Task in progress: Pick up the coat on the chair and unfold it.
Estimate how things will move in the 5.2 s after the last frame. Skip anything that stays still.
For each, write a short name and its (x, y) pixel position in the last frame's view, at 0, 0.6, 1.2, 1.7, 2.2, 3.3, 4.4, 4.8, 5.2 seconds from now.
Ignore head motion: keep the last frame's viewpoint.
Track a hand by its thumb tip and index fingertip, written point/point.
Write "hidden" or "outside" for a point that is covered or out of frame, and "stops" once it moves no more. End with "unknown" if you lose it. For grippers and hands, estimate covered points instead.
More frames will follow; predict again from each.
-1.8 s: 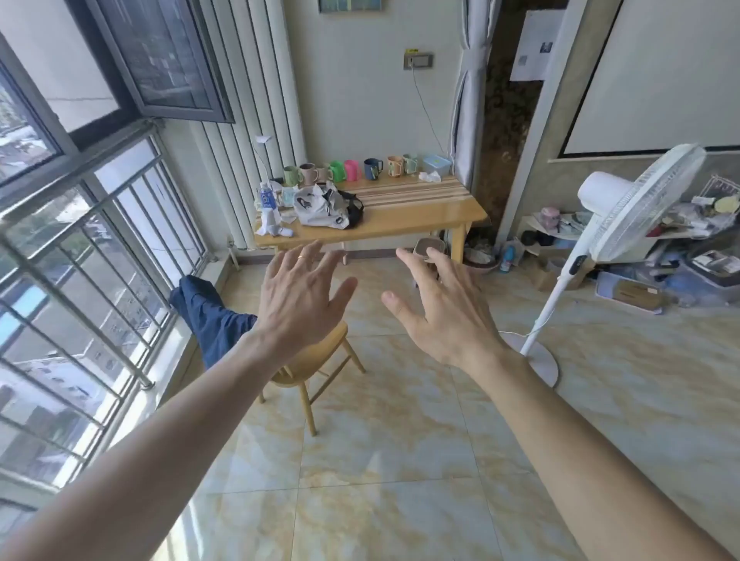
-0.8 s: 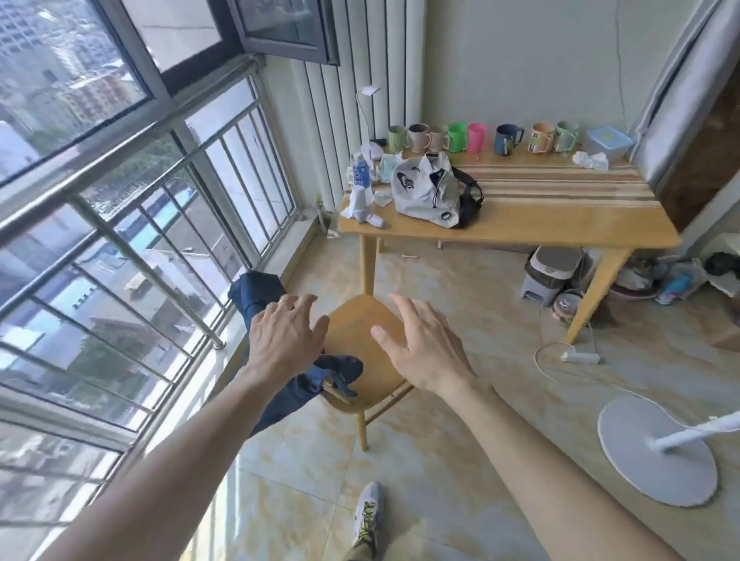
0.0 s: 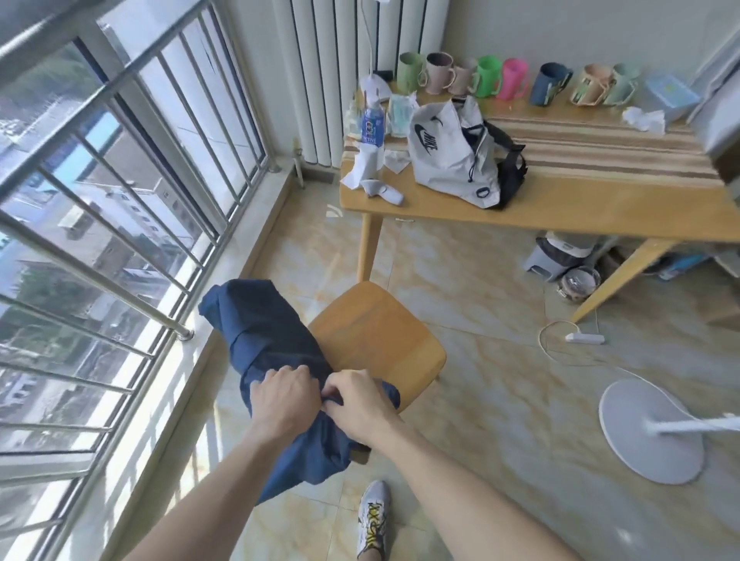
navy blue hooded jacket: (283, 370) (647, 527) outside hidden hidden hidden outside outside outside
left hand: (309, 376)/(303, 389) (619, 363)/(604, 271) outside unknown
right hand: (326, 399)/(326, 404) outside outside unknown

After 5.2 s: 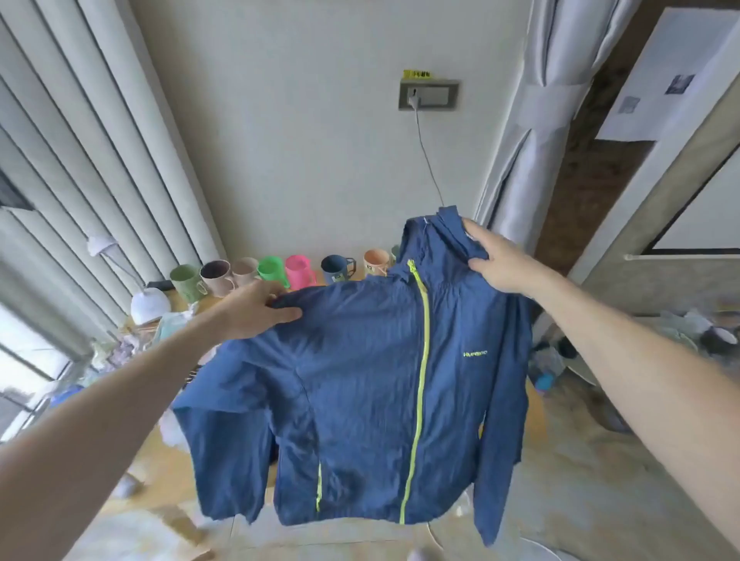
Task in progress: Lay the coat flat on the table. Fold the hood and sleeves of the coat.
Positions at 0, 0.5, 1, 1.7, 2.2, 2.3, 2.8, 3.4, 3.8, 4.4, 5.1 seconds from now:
navy blue hooded jacket: (376, 387) (370, 375) (374, 385) (374, 355) (374, 381) (375, 383) (375, 369) (375, 365) (379, 373) (380, 369) (401, 344)
left hand: (302, 312)/(283, 312) (311, 338)/(298, 317) (312, 350)/(318, 347) (343, 294)/(347, 287) (313, 352)/(327, 347) (320, 336)/(324, 328) (312, 306)/(321, 300) (370, 331)/(372, 315) (377, 360)/(373, 342) (459, 380)/(453, 377) (433, 304)/(445, 315)
right hand: (472, 263)/(453, 223) (409, 312)/(410, 294) (452, 344)/(451, 335) (400, 294)/(396, 285) (434, 346)/(415, 343) (428, 332)/(429, 315) (429, 301)/(421, 298) (381, 331)/(379, 318) (421, 360)/(427, 341) (479, 365)/(473, 351) (447, 321)/(444, 337)

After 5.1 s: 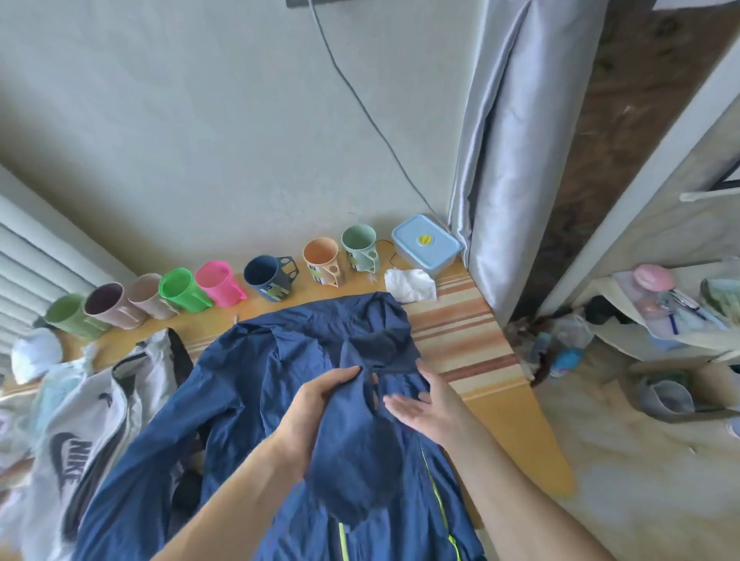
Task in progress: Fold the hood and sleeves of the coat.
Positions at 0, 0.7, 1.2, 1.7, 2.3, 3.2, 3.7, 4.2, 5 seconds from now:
navy blue hooded jacket: (324, 434) (318, 415) (310, 418) (313, 411) (311, 412) (299, 420) (273, 434) (252, 448) (285, 422)
left hand: (362, 377)/(382, 396) (186, 356)/(195, 350) (232, 394)/(220, 381) (197, 369)/(198, 391) (223, 373)/(230, 355) (209, 400)/(192, 368) (83, 490)/(81, 491) (91, 558)/(74, 543) (261, 338)/(279, 342)
right hand: (410, 364)/(409, 382) (400, 324)/(407, 305) (385, 350)/(389, 344) (386, 352)/(410, 325) (381, 341)/(371, 340) (313, 378)/(317, 340) (116, 525)/(141, 480) (98, 476)/(91, 478) (309, 365)/(311, 353)

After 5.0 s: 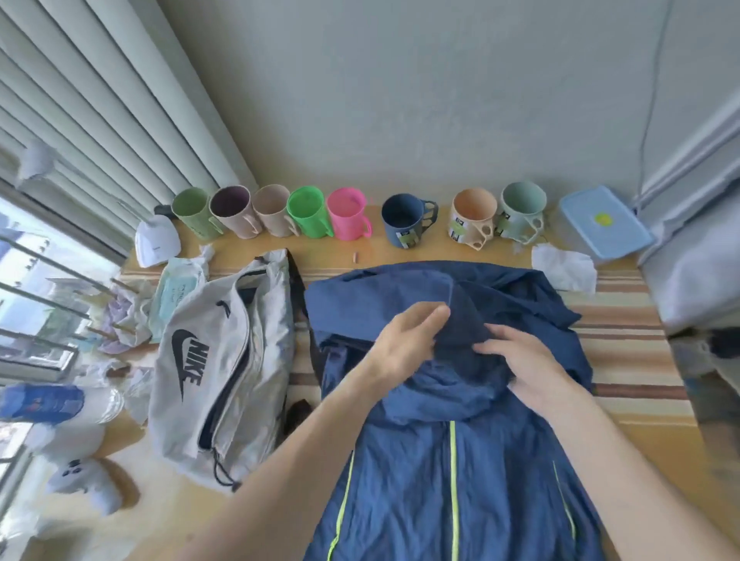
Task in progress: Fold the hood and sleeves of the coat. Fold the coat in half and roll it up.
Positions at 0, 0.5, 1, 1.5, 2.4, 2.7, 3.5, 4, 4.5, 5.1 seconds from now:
navy blue hooded jacket: (445, 405) (453, 392) (458, 387) (449, 388) (445, 412) (441, 423) (453, 460) outside (466, 402) (444, 364)
left hand: (445, 306)/(455, 314) (352, 339)/(357, 315) (321, 358)/(337, 335) (359, 344)/(350, 342) (432, 393)/(433, 354) (413, 470)/(417, 428) outside/(316, 552) outside (329, 357)/(324, 370) (413, 345)/(415, 314)
right hand: (474, 345)/(470, 329) (533, 341)/(552, 322) (577, 282)/(577, 285) (570, 288)/(574, 293) (457, 404)/(464, 363) (471, 483)/(480, 440) outside outside (604, 392)/(627, 383) (463, 346)/(471, 312)

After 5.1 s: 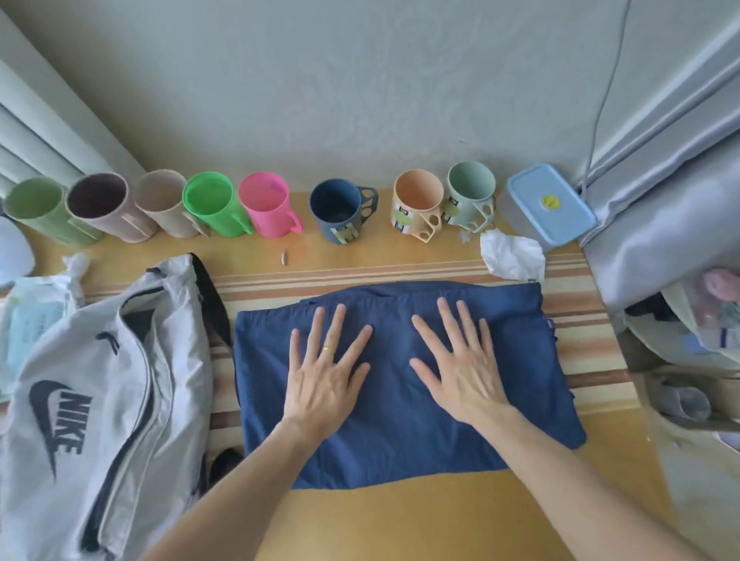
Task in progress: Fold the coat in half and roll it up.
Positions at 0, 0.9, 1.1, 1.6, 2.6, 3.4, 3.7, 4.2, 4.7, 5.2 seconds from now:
navy blue hooded jacket: (399, 382) (415, 374) (417, 374) (421, 373) (509, 371) (488, 370) (490, 377) (486, 371) (474, 367) (534, 369)
left hand: (361, 364)/(361, 326) (291, 420)/(279, 427) (301, 416)/(284, 423) (315, 424)/(282, 430) (463, 365)/(466, 331) (427, 453)/(460, 406) (446, 445)/(471, 420) (426, 350)/(411, 379) (434, 363)/(394, 360) (529, 374)/(493, 345)
right hand: (418, 359)/(424, 317) (388, 394)/(394, 352) (398, 416)/(400, 371) (401, 416)/(399, 366) (577, 360)/(578, 334) (533, 466)/(507, 406) (532, 483)/(512, 427) (523, 350)/(528, 321) (455, 374)/(456, 335) (548, 348)/(520, 344)

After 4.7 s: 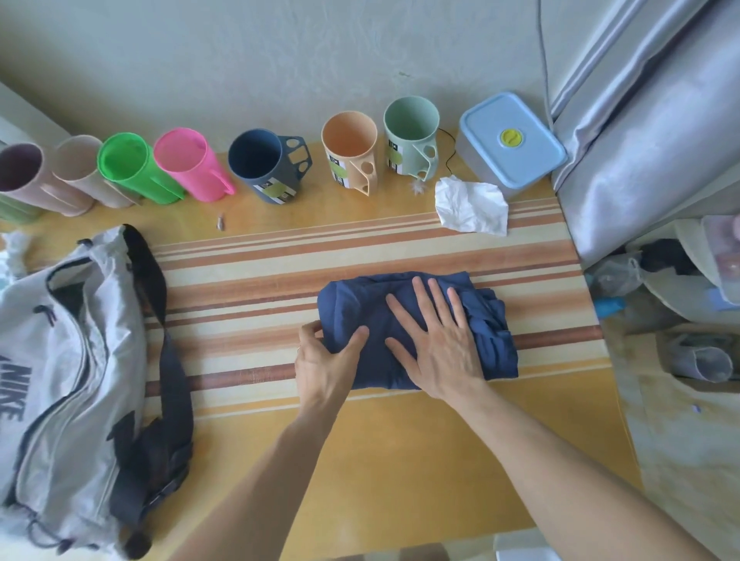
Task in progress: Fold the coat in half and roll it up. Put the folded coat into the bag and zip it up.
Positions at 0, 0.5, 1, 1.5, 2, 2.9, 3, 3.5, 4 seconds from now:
navy blue hooded jacket: (410, 330) (458, 328) (482, 336) (487, 355) (221, 414) (16, 375) (6, 375) outside hidden
light grey Nike waist bag: (75, 382) (75, 382) (75, 382) (75, 382) (75, 382) (114, 396) (106, 402) (91, 397) (106, 388)
left hand: (361, 326)/(326, 325) (446, 334)/(409, 303) (465, 356)/(466, 319) (481, 364)/(481, 327) (200, 463)/(181, 390) outside/(16, 450) outside outside outside/(15, 399)
right hand: (392, 337)/(396, 295) (479, 304)/(449, 301) (495, 351)/(494, 314) (501, 362)/(493, 321) (240, 433)/(270, 338) (35, 368)/(31, 322) (25, 368)/(21, 321) outside (23, 465)/(79, 449)

